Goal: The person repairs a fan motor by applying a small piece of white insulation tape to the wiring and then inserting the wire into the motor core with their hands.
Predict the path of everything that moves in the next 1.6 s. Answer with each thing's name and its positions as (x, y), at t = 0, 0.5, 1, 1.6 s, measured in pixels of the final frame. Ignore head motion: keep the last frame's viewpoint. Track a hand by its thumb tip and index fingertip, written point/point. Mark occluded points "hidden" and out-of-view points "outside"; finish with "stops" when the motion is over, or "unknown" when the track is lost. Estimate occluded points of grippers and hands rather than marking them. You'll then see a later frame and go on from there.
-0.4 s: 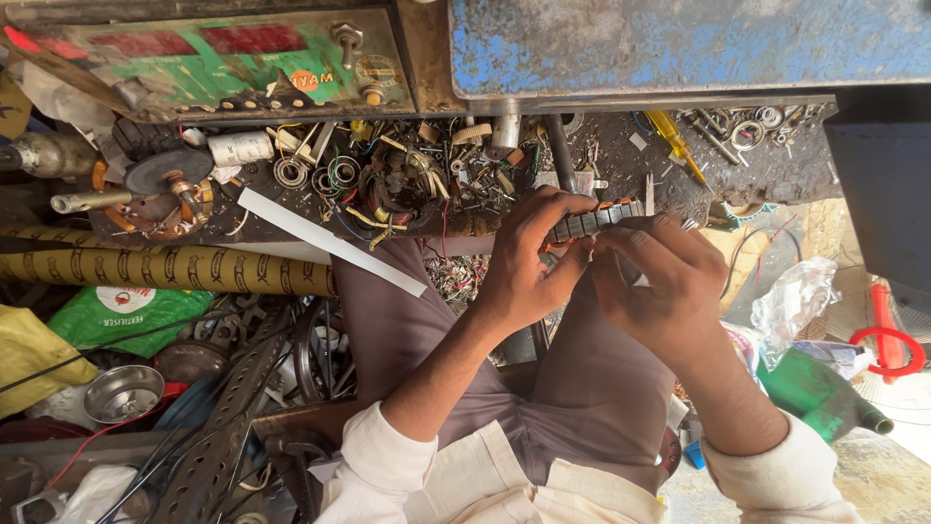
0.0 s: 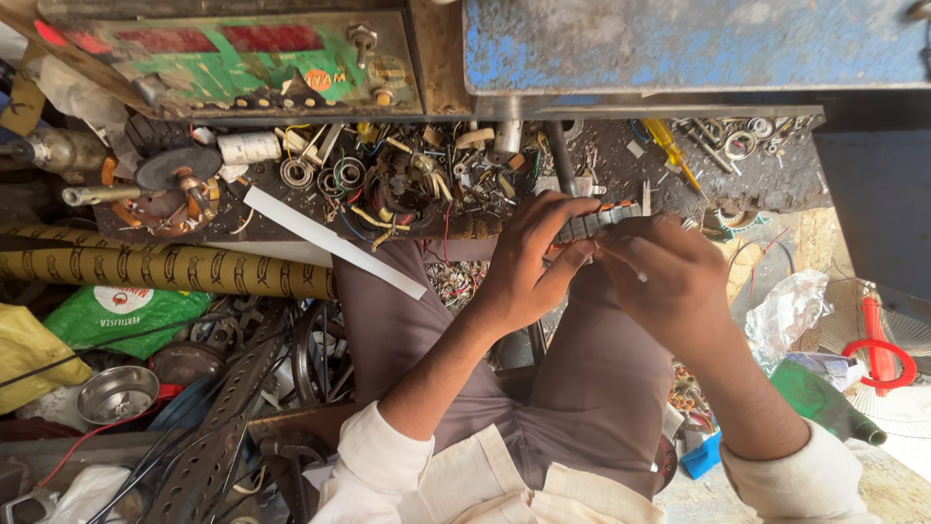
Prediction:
fan motor stator core: (599, 224) (585, 230) (582, 267) (588, 270)
small piece of white insulation tape: (592, 258) (584, 249) (572, 281) (576, 283)
left hand: (587, 247)/(594, 204) (584, 258)/(569, 210) (581, 289)/(569, 253) (587, 291)/(575, 259)
right hand: (613, 249)/(604, 237) (592, 258)/(606, 239) (582, 286)/(606, 287) (590, 291)/(612, 291)

